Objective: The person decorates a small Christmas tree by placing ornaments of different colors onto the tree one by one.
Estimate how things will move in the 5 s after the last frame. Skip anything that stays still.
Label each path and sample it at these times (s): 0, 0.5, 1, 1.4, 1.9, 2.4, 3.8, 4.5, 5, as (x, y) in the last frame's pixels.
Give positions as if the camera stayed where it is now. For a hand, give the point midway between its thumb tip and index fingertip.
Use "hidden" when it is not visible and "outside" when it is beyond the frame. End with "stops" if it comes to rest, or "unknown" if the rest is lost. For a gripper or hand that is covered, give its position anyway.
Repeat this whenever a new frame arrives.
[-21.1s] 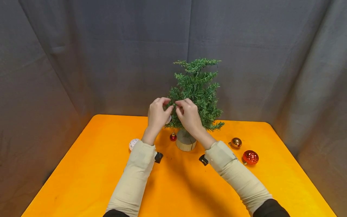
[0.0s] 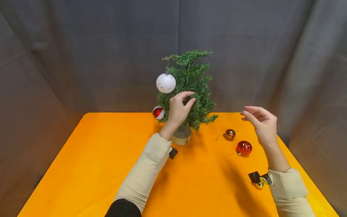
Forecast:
small gold ball ornament: (260, 184) (260, 184) (260, 184) (260, 184) (260, 184) (260, 184) (258, 183) (256, 177) (256, 164)
right hand: (241, 111) (245, 125) (252, 141) (255, 150) (259, 161) (256, 170) (253, 179) (251, 174) (250, 161)

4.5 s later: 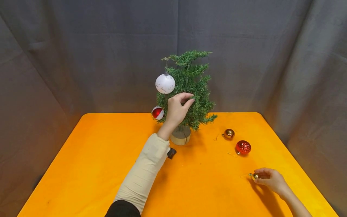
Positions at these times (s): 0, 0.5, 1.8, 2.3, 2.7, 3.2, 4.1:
small gold ball ornament: (255, 177) (255, 163) (235, 137) (226, 128) (222, 119) (217, 109) (206, 95)
right hand: (251, 173) (249, 160) (230, 135) (222, 127) (218, 117) (213, 108) (203, 95)

